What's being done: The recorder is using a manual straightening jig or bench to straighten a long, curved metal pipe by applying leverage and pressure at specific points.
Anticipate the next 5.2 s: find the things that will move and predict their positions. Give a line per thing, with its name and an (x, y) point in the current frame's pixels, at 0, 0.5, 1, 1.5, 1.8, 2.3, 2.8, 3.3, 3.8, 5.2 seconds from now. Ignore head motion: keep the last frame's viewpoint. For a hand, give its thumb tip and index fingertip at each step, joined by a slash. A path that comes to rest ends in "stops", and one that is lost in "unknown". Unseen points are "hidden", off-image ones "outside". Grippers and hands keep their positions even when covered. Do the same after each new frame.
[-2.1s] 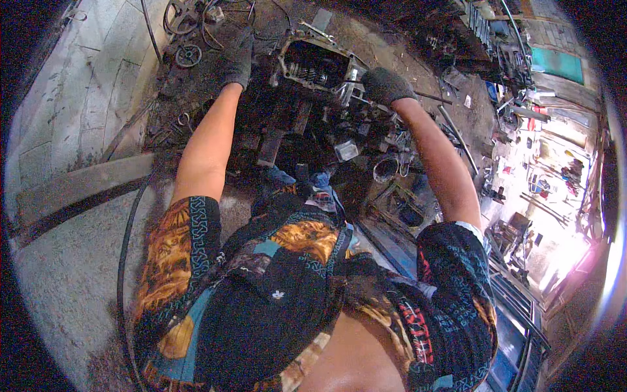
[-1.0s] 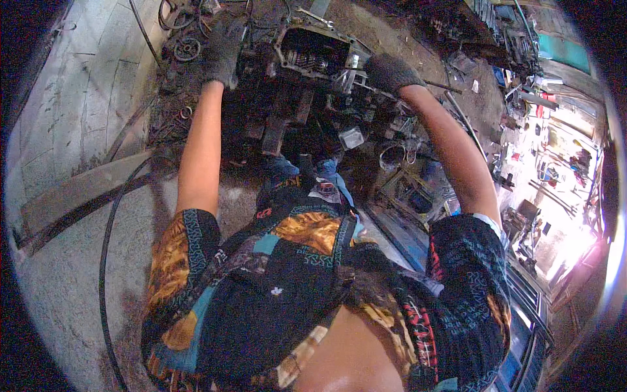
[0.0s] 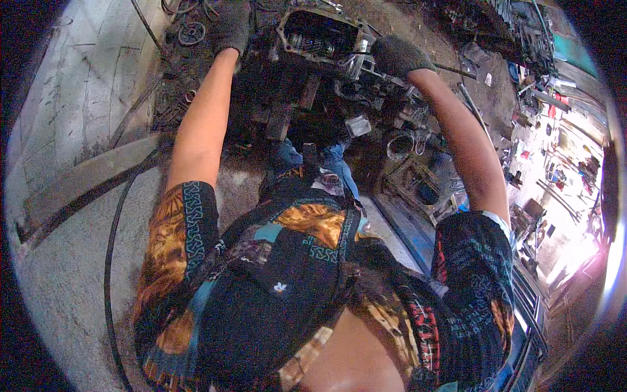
thin dark metal rod: (416, 63) (409, 71) (419, 74) (418, 63) (401, 68) (409, 70) (413, 68) (433, 161) (421, 139) hidden
large spoked pulley wheel: (239, 31) (233, 35) (236, 30) (235, 31) (226, 35) (235, 32) (233, 30) (218, 17) (332, 72) (332, 72)
left hand: (247, 7)/(238, 3) (236, 34)/(225, 27) (243, 16)/(234, 11) (248, 16)/(243, 7) (247, 25)/(242, 16) (243, 28)/(236, 26) (245, 22)/(236, 20) (210, 23)/(195, 17) (337, 73)/(329, 50) (317, 140)/(317, 128)
right hand: (380, 55)/(381, 54) (374, 69)/(371, 65) (381, 60)/(382, 57) (383, 59)/(384, 56) (382, 73)/(382, 69) (375, 53)/(380, 49) (388, 59)/(392, 55) (416, 177)/(413, 173) (412, 155)/(412, 152) (464, 90)/(463, 82)

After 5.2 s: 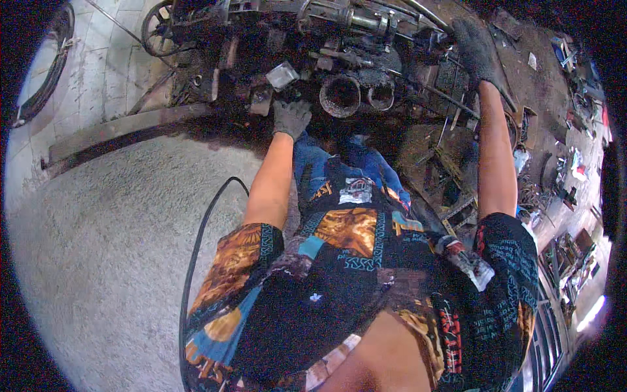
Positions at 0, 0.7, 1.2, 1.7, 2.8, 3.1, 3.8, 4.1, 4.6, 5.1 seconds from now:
long silver metal pipe: (460, 41) (445, 28) (453, 33) (466, 40) (482, 56) (485, 55) (480, 57) (483, 59) (478, 55) (469, 48)
left hand: (292, 112)/(293, 99) (270, 96)/(264, 91) (277, 97)/(261, 86) (286, 99)/(263, 89) (282, 88)/(264, 83) (291, 89)/(278, 79) (281, 90)/(261, 88) (280, 91)/(258, 94) (277, 88)/(253, 83) (274, 89)/(250, 87)
right hand: (451, 21)/(449, 13) (436, 28)/(439, 27) (438, 24)/(438, 24) (438, 15)/(437, 18) (437, 27)/(440, 28) (444, 28)/(446, 26) (433, 29)/(434, 26) (430, 27)/(432, 24) (429, 30)/(426, 16) (422, 27)/(419, 13)

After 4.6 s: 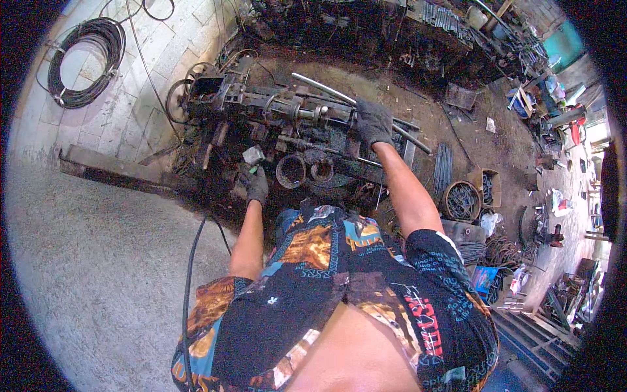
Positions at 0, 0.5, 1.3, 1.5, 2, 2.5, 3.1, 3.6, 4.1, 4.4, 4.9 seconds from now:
long silver metal pipe: (365, 108) (362, 107) (348, 104) (355, 106) (345, 104) stops
left hand: (262, 172)/(245, 164) (258, 168)/(241, 164) (247, 164)/(237, 164) (249, 164)/(236, 160) (246, 166)/(229, 166) (248, 166)/(233, 162) (245, 166)/(230, 163) stops
right hand: (358, 112)/(358, 102) (354, 110)/(353, 101) (342, 108)/(341, 98) (341, 108)/(340, 99) (334, 109)/(336, 103) stops

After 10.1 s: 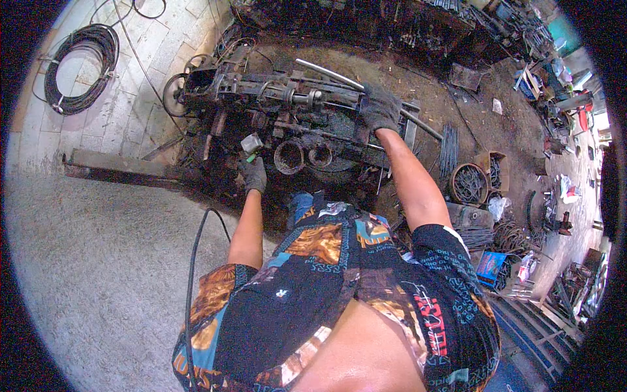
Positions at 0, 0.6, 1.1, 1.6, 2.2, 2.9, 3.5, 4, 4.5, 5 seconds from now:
long silver metal pipe: (372, 92) (375, 94) (371, 92) (376, 94) (378, 95) (392, 102) (396, 108) (385, 101) (382, 128) (388, 126)
left hand: (260, 157)/(244, 152) (261, 157)/(245, 156) (258, 158)/(244, 159) (260, 159)/(243, 155) (259, 157)/(245, 158) (271, 184)/(259, 179) (278, 167)/(275, 168) (285, 89)/(281, 80) (278, 98)/(273, 91) (282, 95)/(275, 89)
right hand: (367, 96)/(368, 87) (368, 97)/(368, 88) (369, 96)/(370, 89) (371, 96)/(371, 92) (375, 98)/(376, 93) (383, 106)/(391, 105) (389, 110)/(396, 105) (429, 118)/(424, 114) (423, 142)/(421, 142) (424, 146)/(426, 145)

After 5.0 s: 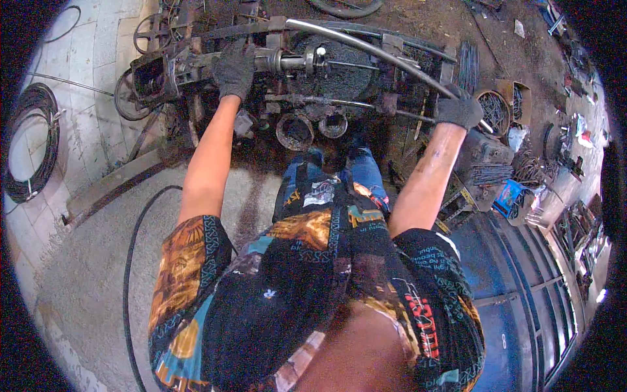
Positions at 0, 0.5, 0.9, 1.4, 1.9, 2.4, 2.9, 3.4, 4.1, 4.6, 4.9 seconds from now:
long silver metal pipe: (396, 62) (372, 40) (398, 65) (378, 37) (346, 37) (382, 34) (363, 40) (352, 36) (370, 35) stops
left hand: (249, 50)/(239, 42) (239, 38)/(233, 23) (300, 34)/(294, 26) (315, 96)/(297, 94) (228, 83)/(222, 74) (247, 60)/(228, 45) (241, 55)/(230, 45) (241, 59)/(225, 49) (244, 63)/(229, 53) (245, 106)/(222, 95) (245, 111)/(229, 101)
right hand: (443, 92)/(445, 88) (470, 78)/(460, 80) (470, 91)/(465, 103) (428, 21)/(424, 16) outside (373, 61)/(383, 58) (311, 60)/(320, 48) (363, 32)/(381, 37) (350, 90)/(351, 77) (409, 38)/(396, 30) (446, 73)/(440, 66)

